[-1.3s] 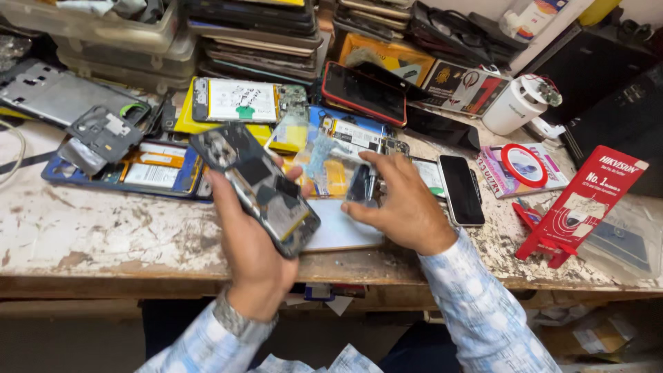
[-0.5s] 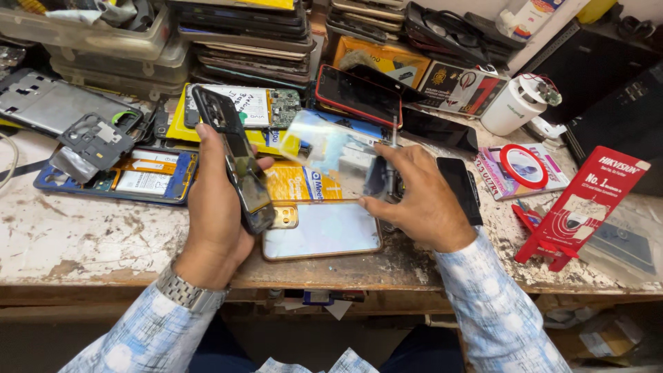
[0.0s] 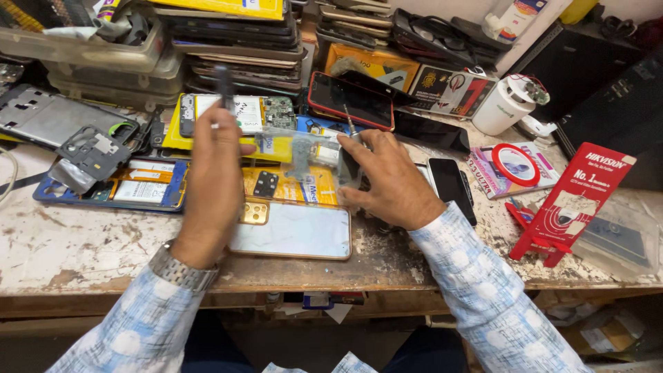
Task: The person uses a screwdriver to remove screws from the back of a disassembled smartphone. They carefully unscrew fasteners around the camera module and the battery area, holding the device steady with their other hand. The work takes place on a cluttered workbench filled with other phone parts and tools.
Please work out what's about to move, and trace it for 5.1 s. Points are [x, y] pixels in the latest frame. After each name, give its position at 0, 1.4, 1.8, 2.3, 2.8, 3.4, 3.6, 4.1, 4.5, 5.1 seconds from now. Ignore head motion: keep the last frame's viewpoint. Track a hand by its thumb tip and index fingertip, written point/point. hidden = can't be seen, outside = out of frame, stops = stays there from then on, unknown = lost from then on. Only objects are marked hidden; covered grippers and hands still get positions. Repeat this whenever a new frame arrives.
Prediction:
dark smartphone with exposed internals: [225, 119] [262, 269] [265, 270] [264, 271] [258, 268] [259, 268] [259, 267] [261, 268] [267, 270] [271, 271]
transparent phone back cover: [309, 166] [285, 169] stops
small grey precision screwdriver: [355, 135] [321, 229] [318, 227] [309, 226] [308, 220] [308, 219] [316, 219] [318, 218] [321, 222] [326, 229]
light blue phone in amber case: [290, 229] [264, 222] stops
left hand: [223, 120]/[235, 112] [210, 226]/[281, 213] [221, 228]/[288, 213] [220, 225]/[291, 223] [212, 219]/[287, 216] [211, 217]/[285, 206] [212, 218]/[284, 206] [214, 216]/[286, 207] [221, 220]/[290, 214] [229, 218]/[298, 213]
right hand: [342, 195]/[343, 135] [330, 243]/[341, 222] [323, 236]/[333, 217] [323, 244]/[310, 217] [316, 236]/[314, 202] [318, 230]/[313, 202] [321, 225]/[319, 200] [331, 238]/[324, 224] [333, 239]/[331, 223] [322, 240]/[327, 215]

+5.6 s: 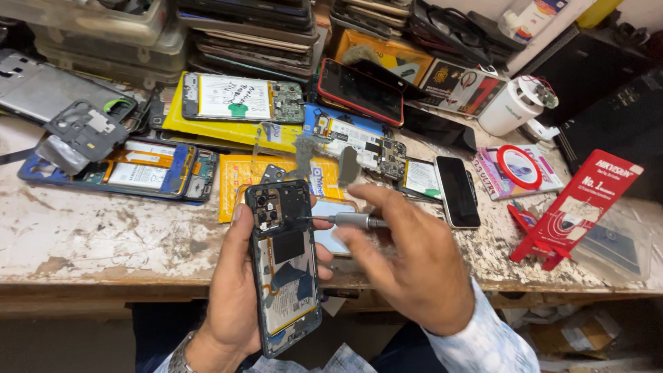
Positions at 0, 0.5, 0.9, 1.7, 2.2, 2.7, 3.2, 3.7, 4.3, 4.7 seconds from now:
dark smartphone with exposed internals: [284, 266] [283, 265] [284, 270] [295, 274] [302, 278] [299, 284] stops
small grey precision screwdriver: [352, 221] [346, 218] [350, 219] [362, 220] [393, 224] [382, 226] [376, 232] [370, 234] [363, 228] [362, 223]
left hand: [239, 210]/[310, 210] [237, 206]/[309, 202] [235, 206]/[321, 212] [239, 215]/[322, 205] [250, 214]/[338, 208] [240, 221]/[337, 215] [230, 220]/[317, 204] [248, 226]/[331, 217] stops
right hand: [346, 230]/[358, 188] [354, 242]/[346, 228] [360, 234]/[361, 215] [367, 232]/[371, 218] [398, 234]/[408, 216] [386, 237]/[393, 221] [384, 243]/[390, 227] [370, 245]/[375, 230] [367, 243]/[363, 221] [375, 221]/[369, 193]

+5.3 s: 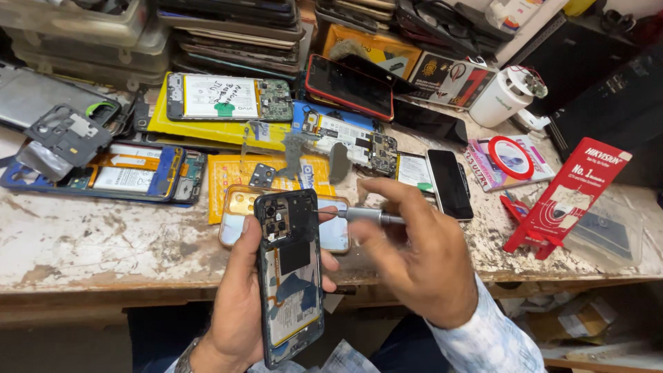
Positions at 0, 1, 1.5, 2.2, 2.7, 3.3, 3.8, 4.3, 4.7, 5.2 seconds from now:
dark smartphone with exposed internals: [289, 277] [285, 278] [287, 282] [285, 277] [285, 279] [283, 281] [284, 281] [287, 286] [292, 288] [296, 291]
small grey precision screwdriver: [364, 214] [347, 207] [351, 212] [351, 206] [353, 207] [350, 210] [350, 206] [338, 211] [325, 215] [324, 217]
left hand: [247, 216]/[327, 213] [236, 221]/[298, 195] [245, 227]/[304, 203] [248, 214]/[325, 211] [244, 219]/[321, 213] [239, 222]/[301, 201] [237, 217]/[307, 203] [241, 220]/[302, 194] [250, 226]/[321, 236] [260, 224]/[314, 201]
right hand: [355, 224]/[369, 182] [358, 227]/[356, 208] [346, 218]/[353, 199] [345, 224]/[347, 192] [348, 220]/[355, 175] [348, 218]/[352, 199] [364, 226]/[356, 208] [345, 226]/[340, 202] [327, 230]/[324, 206] [333, 238]/[322, 211]

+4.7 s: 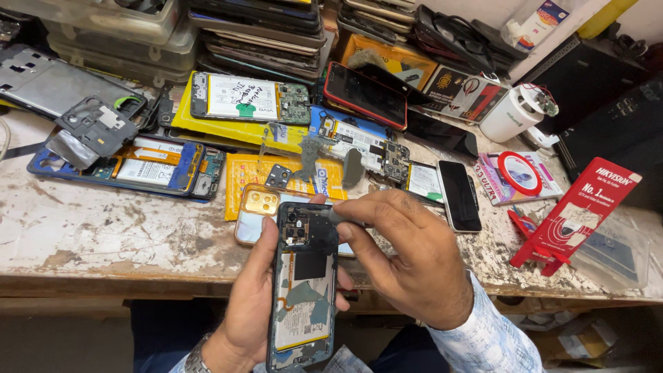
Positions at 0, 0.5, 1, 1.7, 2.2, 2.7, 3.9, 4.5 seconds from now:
left hand: [265, 224]/[334, 238] [277, 222]/[329, 203] [285, 217]/[353, 230] [283, 216]/[349, 221] [276, 222]/[327, 208] [273, 223]/[322, 203] [286, 225]/[344, 249] [286, 226]/[340, 224]
right hand: [345, 231]/[344, 207] [351, 239]/[343, 212] [356, 234]/[342, 213] [355, 224]/[349, 198] [356, 228]/[352, 212] [360, 228]/[360, 211] [334, 232]/[342, 178] [356, 207]/[348, 183]

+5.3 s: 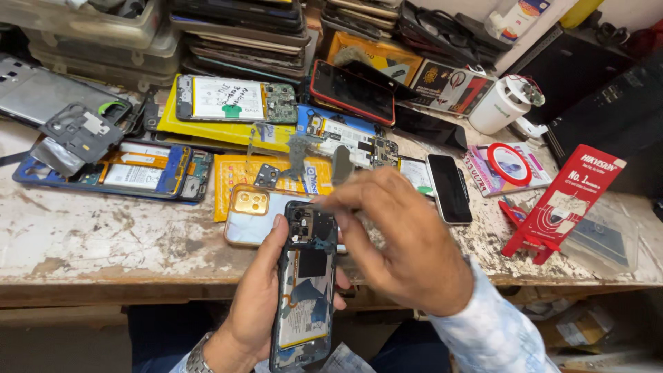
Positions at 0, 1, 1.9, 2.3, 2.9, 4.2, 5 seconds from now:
small grey precision screwdriver: [331, 205] [336, 207] [328, 224] [327, 217] [327, 217] [327, 215] [383, 213]
left hand: [276, 221]/[337, 240] [274, 217]/[335, 239] [271, 218]/[335, 242] [274, 220]/[337, 243] [274, 216]/[336, 236] [273, 214]/[338, 237] [263, 210]/[346, 225]
right hand: [340, 219]/[329, 198] [345, 226]/[345, 207] [333, 240]/[332, 220] [320, 238]/[329, 201] [329, 213]/[321, 190] [333, 228]/[330, 214] [391, 226]/[384, 212]

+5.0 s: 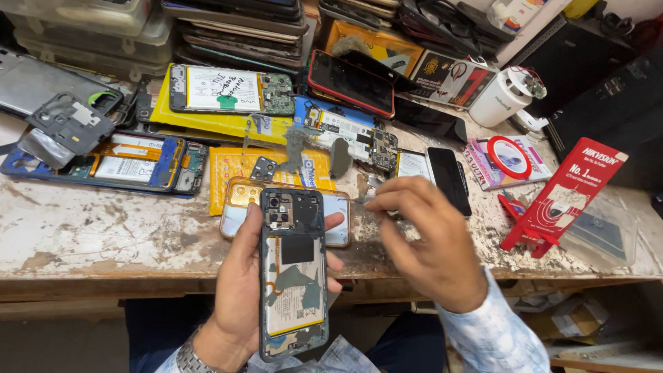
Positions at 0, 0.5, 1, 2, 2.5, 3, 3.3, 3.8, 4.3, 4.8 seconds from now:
dark smartphone with exposed internals: [293, 273] [299, 269] [294, 276] [297, 279] [295, 279] [298, 278] [297, 275] [292, 278] [306, 277] [262, 270]
small grey precision screwdriver: [373, 206] [373, 212] [374, 215] [352, 214] [353, 208] [357, 205] [358, 203] [368, 200] [347, 218] [399, 199]
left hand: [250, 206]/[336, 219] [256, 201]/[333, 203] [250, 207]/[339, 211] [267, 219]/[329, 219] [265, 215]/[336, 223] [268, 213]/[336, 230] [265, 211]/[338, 219] [254, 211]/[329, 215] [260, 214]/[336, 216] [198, 218]/[276, 199]
right hand: [381, 220]/[374, 205] [384, 234]/[377, 219] [377, 223]/[379, 205] [349, 227]/[353, 199] [358, 218]/[354, 198] [350, 214]/[358, 180] [353, 207]/[358, 192] [380, 219]/[374, 205] [353, 233]/[349, 218] [403, 212]/[402, 198]

